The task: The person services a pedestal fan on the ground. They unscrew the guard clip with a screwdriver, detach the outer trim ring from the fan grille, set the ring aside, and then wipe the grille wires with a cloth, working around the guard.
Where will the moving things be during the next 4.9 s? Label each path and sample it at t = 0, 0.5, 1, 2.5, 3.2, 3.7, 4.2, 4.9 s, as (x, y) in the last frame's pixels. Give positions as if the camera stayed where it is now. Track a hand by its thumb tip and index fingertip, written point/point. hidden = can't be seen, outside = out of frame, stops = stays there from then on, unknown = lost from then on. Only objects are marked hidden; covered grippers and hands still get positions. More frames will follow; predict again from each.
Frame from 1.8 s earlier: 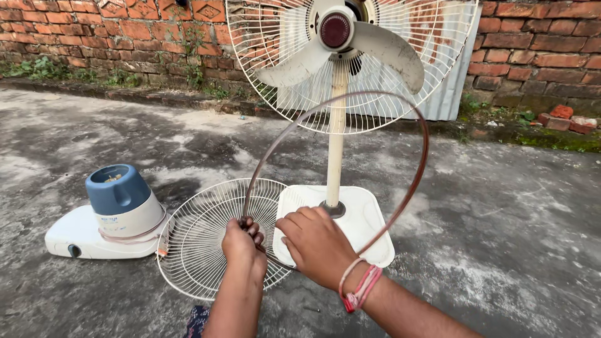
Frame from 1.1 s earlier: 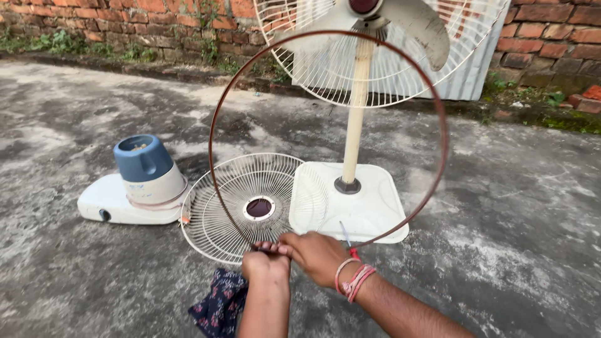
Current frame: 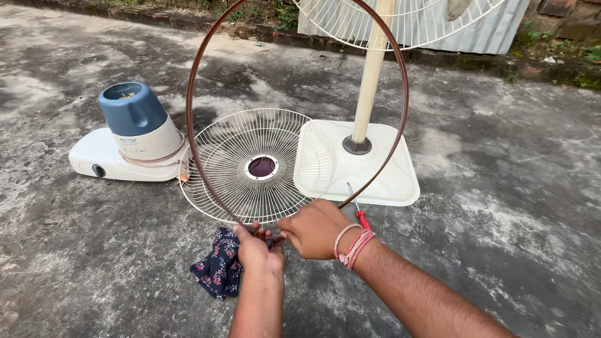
brown fan guard trim ring: (298, 111) (280, 169) (297, 143) (276, 138) (268, 138) (274, 134) (277, 129) (279, 119)
small metal screw: hidden hidden hidden (332, 226) (325, 223) (299, 195) (295, 188) (292, 175)
left hand: (233, 227)/(257, 225) (220, 222)/(245, 221) (248, 177)/(266, 188) (276, 186)/(282, 193) (271, 197)/(276, 202) (280, 192)/(284, 196) (281, 183)/(287, 188) (273, 170)/(288, 179)
right hand: (287, 235)/(294, 233) (273, 225)/(285, 225) (284, 178)/(291, 181) (333, 180)/(334, 178) (333, 229)/(336, 227) (312, 200)/(312, 195) (305, 190)/(305, 190) (303, 177)/(301, 176)

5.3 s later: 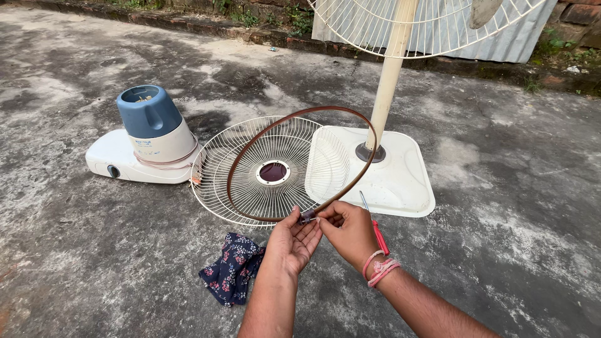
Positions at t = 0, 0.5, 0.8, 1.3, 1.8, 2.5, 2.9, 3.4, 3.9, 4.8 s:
right hand: (322, 221)/(319, 217) (317, 218)/(317, 216) (317, 217)/(319, 218) (322, 209)/(325, 226) (321, 213)/(323, 226) (324, 212)/(328, 228) (323, 216)/(324, 221) (322, 218)/(328, 223) (323, 214)/(325, 221) (322, 212)/(324, 213)

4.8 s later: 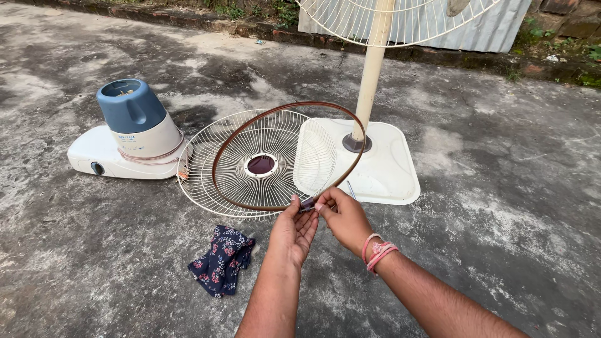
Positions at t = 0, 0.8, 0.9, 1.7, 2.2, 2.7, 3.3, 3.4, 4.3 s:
small metal screw: (309, 209) (312, 207) (312, 207) (317, 208) (318, 206) (317, 206) (313, 201) stops
left hand: (293, 196)/(306, 204) (298, 194)/(309, 202) (298, 194)/(309, 202) (301, 195)/(314, 204) (301, 195)/(320, 205) (283, 196)/(281, 220) (293, 210)/(293, 201) stops
right hand: (315, 204)/(317, 205) (319, 199)/(322, 211) (319, 204)/(322, 207) (324, 201)/(324, 206) (323, 193)/(326, 205) (323, 193)/(329, 205) (328, 198)/(330, 199) (324, 195)/(325, 199) (324, 192)/(324, 193)

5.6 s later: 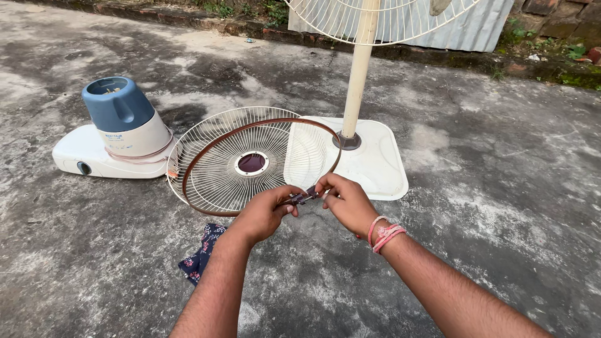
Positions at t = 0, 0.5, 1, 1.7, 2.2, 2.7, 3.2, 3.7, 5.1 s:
left hand: (294, 209)/(306, 194) (298, 215)/(304, 213) (303, 203)/(301, 221) (311, 199)/(305, 214) (310, 196)/(303, 209) stops
right hand: (323, 196)/(317, 192) (321, 198)/(320, 198) (315, 201)/(315, 200) (318, 192)/(312, 187) (319, 200)/(318, 200) (320, 194)/(318, 199) (315, 193)/(317, 204) stops

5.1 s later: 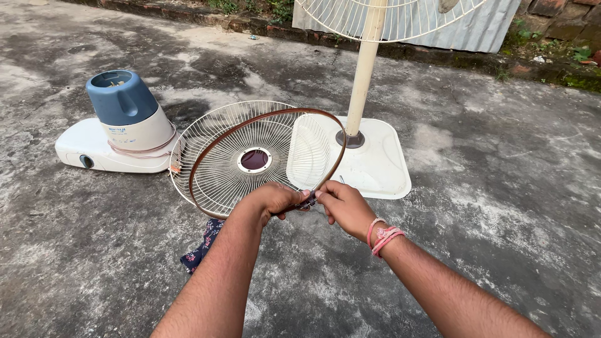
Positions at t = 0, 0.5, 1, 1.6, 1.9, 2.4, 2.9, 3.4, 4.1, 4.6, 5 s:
left hand: (312, 194)/(304, 208) (311, 196)/(302, 208) (311, 196)/(302, 209) (309, 197)/(296, 212) (310, 196)/(301, 209) (312, 193)/(302, 207) (311, 193)/(299, 206) (312, 194)/(302, 204) (313, 191)/(302, 202) (316, 191)/(308, 198) (318, 189)/(311, 197)

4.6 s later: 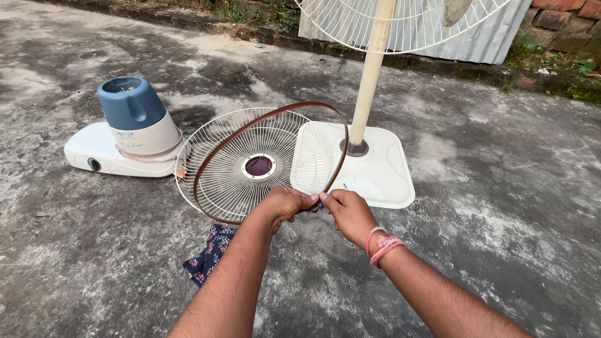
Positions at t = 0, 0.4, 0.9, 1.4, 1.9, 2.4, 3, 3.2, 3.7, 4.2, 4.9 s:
brown fan guard trim ring: (270, 162) (273, 159) (275, 162) (270, 167) (264, 171) stops
red-handled screwdriver: (346, 187) (346, 187) (346, 187) (346, 187) (349, 213) (378, 192) hidden hidden hidden hidden hidden
left hand: (319, 199)/(311, 206) (320, 197)/(313, 205) (323, 198)/(312, 204) (314, 209)/(307, 215) (306, 227)/(300, 233) stops
right hand: (321, 195)/(329, 215) (323, 194)/(330, 211) (325, 195)/(327, 202) (360, 220)/(364, 222) (358, 246)/(369, 233) (362, 211)/(374, 218) (359, 229)/(369, 223) (354, 230)/(367, 224) stops

